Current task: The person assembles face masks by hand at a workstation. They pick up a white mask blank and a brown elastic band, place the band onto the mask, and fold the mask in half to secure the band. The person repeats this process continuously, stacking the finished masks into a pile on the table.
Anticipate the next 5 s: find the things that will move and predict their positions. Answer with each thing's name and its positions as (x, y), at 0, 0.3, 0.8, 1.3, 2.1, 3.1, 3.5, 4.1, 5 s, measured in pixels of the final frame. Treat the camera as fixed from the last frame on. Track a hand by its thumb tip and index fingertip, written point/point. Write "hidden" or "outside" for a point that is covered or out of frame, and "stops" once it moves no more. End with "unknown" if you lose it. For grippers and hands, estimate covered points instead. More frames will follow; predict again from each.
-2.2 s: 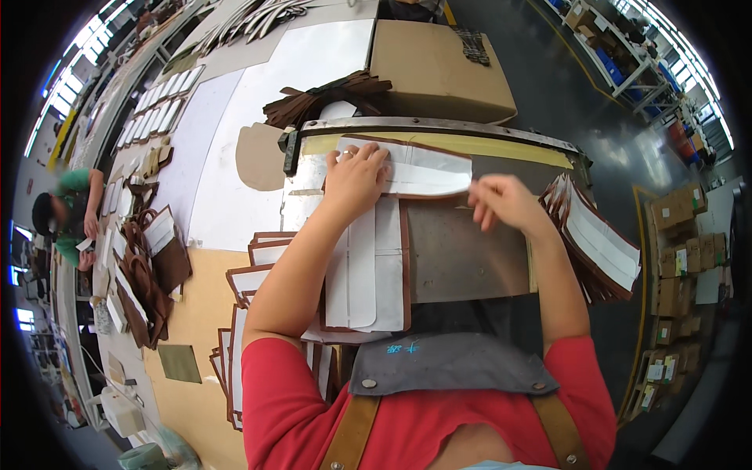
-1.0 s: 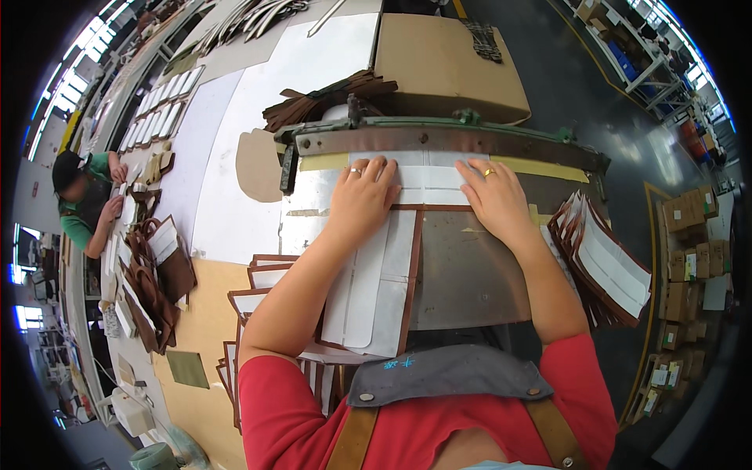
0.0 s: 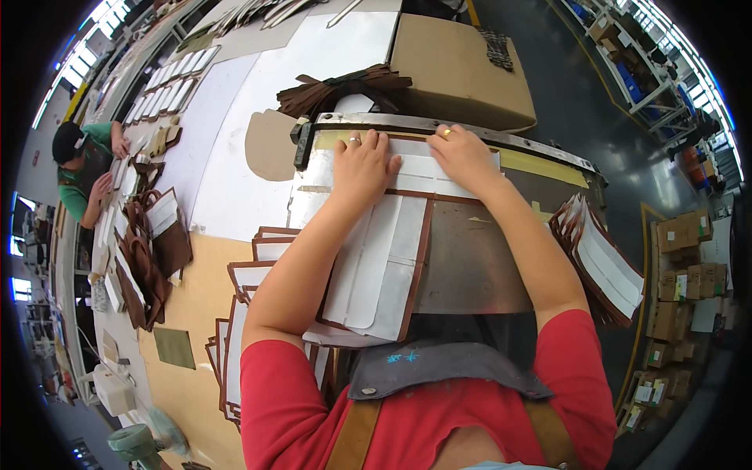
white panel with brown edging: (425, 168) (435, 170) (559, 187) (609, 258) stops
white panel with brown edging: (376, 267) (376, 267) (371, 253) (401, 211) (419, 173) (443, 169) (441, 175) (440, 173) (436, 189)
left hand: (395, 157)/(382, 134) (396, 156)/(389, 134) (393, 195)/(382, 181) (410, 190)/(424, 168) (414, 185)/(410, 155) (408, 170)/(401, 141) (407, 174)/(403, 148) (391, 154)/(389, 132) (387, 153)/(373, 122)
right hand: (434, 151)/(434, 146) (490, 161)/(497, 159) (623, 209)/(621, 211) (633, 237)/(631, 228) (469, 175)/(473, 160) (486, 172)/(485, 152) (486, 174)/(483, 158) (407, 144)/(400, 135) (451, 170)/(457, 159)

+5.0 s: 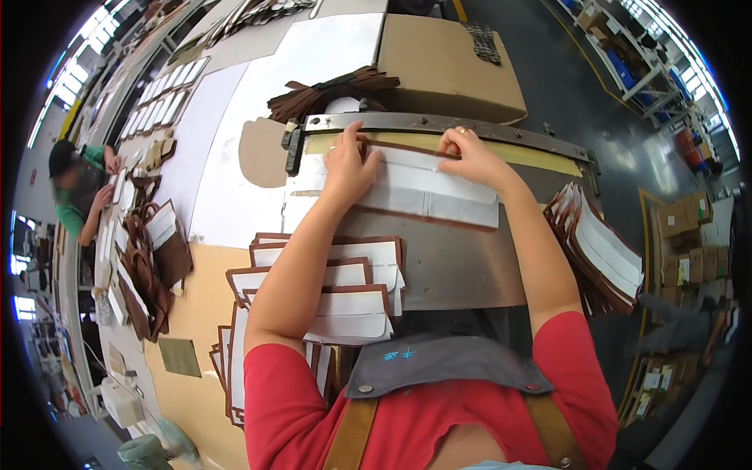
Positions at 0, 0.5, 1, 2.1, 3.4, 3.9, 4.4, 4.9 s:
white panel with brown edging: (425, 186) (431, 203) (441, 133) (422, 165) (423, 167) (417, 170) (421, 171) (422, 180)
left hand: (376, 153)/(360, 123) (398, 151)/(383, 112) (400, 146)/(401, 120) (400, 172)/(397, 146) (399, 179)/(396, 153) (373, 161)/(369, 134) (375, 179)/(370, 170) (374, 182)/(369, 172)
right hand: (440, 166)/(446, 155) (389, 137)/(395, 142) (487, 102)/(480, 101) (462, 168)/(458, 148) (408, 151)/(403, 134) (394, 151)/(389, 138) (386, 139)/(384, 135) (386, 153)/(374, 144)

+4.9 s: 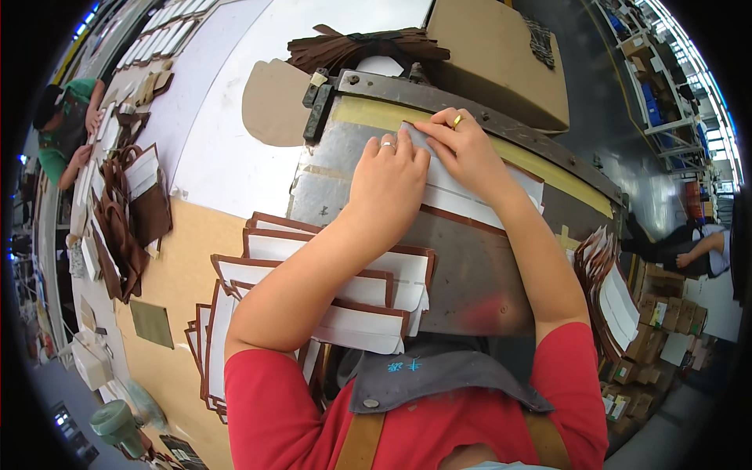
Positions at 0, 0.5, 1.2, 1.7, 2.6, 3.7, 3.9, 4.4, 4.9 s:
white panel with brown edging: (468, 184) (468, 184) (458, 180) (468, 185) (472, 189) (630, 204) (700, 273) (628, 323) (628, 323)
white panel with brown edging: (353, 328) (353, 328) (353, 328) (353, 328) (353, 328) (353, 328) (353, 328) (353, 328) (380, 316)
left hand: (410, 171)/(407, 158) (409, 172)/(407, 155) (416, 162)/(414, 128) (427, 162)/(425, 127) (409, 148)/(401, 104) (414, 107)/(412, 82) (413, 107)/(416, 85) (508, 114)/(518, 96) (526, 79)/(532, 60)
right hand: (432, 140)/(421, 126) (430, 142)/(411, 127) (461, 156)/(448, 138) (498, 172)/(497, 164) (462, 159)/(469, 144) (631, 173)/(624, 169) (704, 249)/(702, 234) (633, 245)/(633, 233) (454, 280)/(452, 270)

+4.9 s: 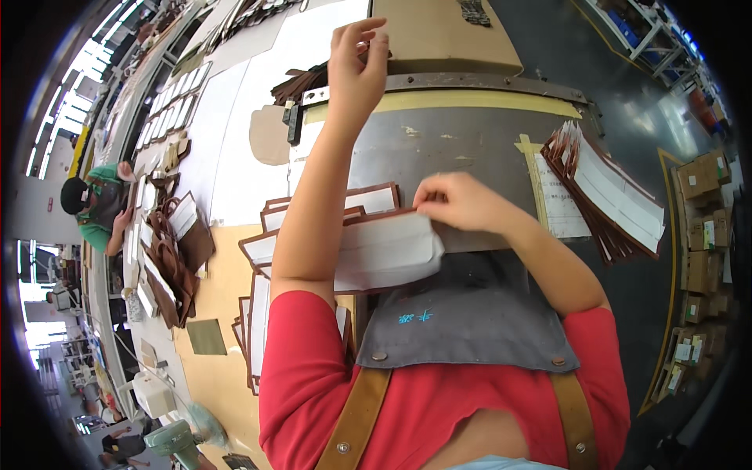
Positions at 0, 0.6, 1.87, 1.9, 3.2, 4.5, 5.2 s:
white panel with brown edging: (370, 250) (418, 119) (425, 131) (423, 129) (425, 121) (417, 130) (427, 144)
left hand: (385, 35)/(385, 22) (391, 127)/(387, 107) (401, 138)/(390, 110) (402, 137)/(390, 110) (393, 128)/(388, 105) (375, 124)/(365, 104) (389, 108)/(378, 81)
right hand: (424, 205)/(424, 200) (466, 89)/(469, 86) (387, 97)/(383, 92) (389, 89)/(386, 82) (469, 124)/(467, 104) (405, 111)/(405, 104) (391, 88)/(394, 94)

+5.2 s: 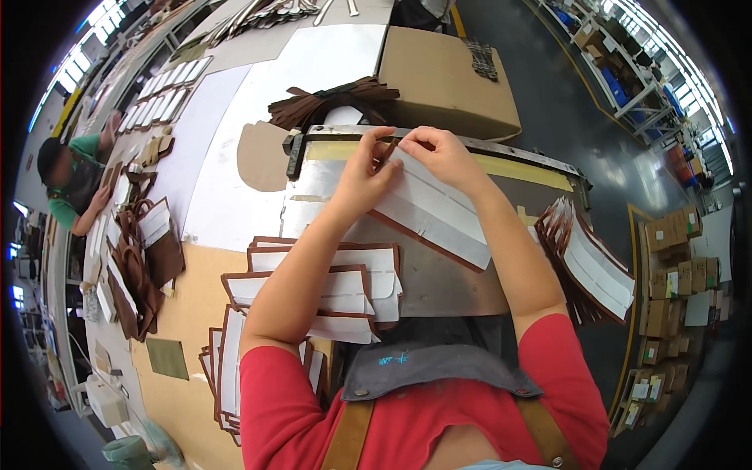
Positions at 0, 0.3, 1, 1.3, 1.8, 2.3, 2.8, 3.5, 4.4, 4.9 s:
white panel with brown edging: (431, 208) (430, 204) (430, 169) (422, 177) (423, 178) (425, 182) (422, 182) (423, 185) (413, 182) (409, 184)
left hand: (398, 163)/(392, 131) (397, 160)/(388, 127) (409, 194)/(408, 176) (398, 191)/(402, 170) (405, 190)/(408, 166) (405, 192)/(411, 167) (402, 197)/(397, 171) (399, 184)/(381, 151) (365, 172)/(361, 158) (364, 169)/(373, 148)
right hand: (405, 143)/(405, 147) (412, 152)/(415, 156) (469, 205)/(465, 219) (465, 176)/(462, 168) (461, 180)/(459, 163) (459, 181)/(457, 166) (399, 154)/(388, 144) (404, 164)/(390, 149) (383, 157)/(372, 148) (430, 161)/(424, 154)

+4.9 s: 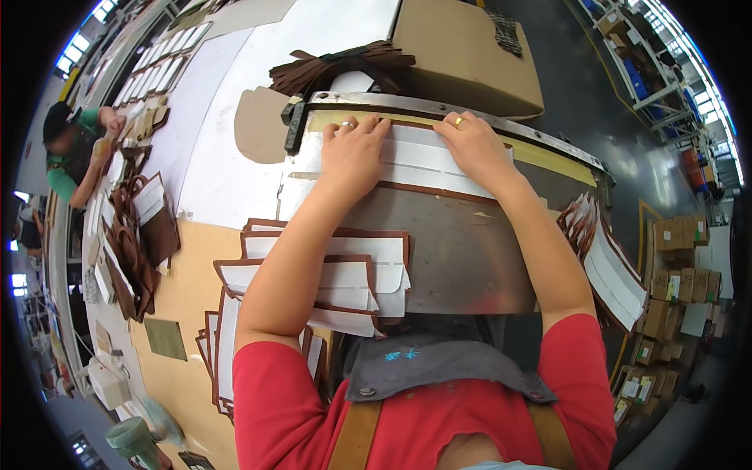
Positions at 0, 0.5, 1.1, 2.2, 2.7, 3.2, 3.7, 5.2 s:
white panel with brown edging: (423, 161) (438, 161) (602, 224) (610, 266) stops
white panel with brown edging: (367, 249) (367, 249) (367, 249) (367, 249) (377, 216) (439, 152) (435, 157) (451, 154)
white panel with brown edging: (341, 284) (341, 284) (341, 284) (341, 284) (351, 242) (350, 214) stops
white panel with brown edging: (338, 321) (338, 321) (338, 321) (338, 321) (349, 315) (359, 321) (359, 321) (323, 342)
left hand: (373, 143)/(384, 120) (373, 142)/(381, 119) (368, 116)/(369, 97) (391, 101)/(390, 90) (399, 71)/(398, 63) (417, 35)/(417, 38) (433, 79)/(417, 83) (417, 134)/(395, 134)
right hand: (447, 138)/(441, 130) (512, 159)/(520, 162) (658, 265)/(655, 269) (526, 229)/(541, 202) (432, 178)/(427, 167) (510, 130)/(507, 128) (504, 137)/(499, 134) (382, 309)/(377, 301)

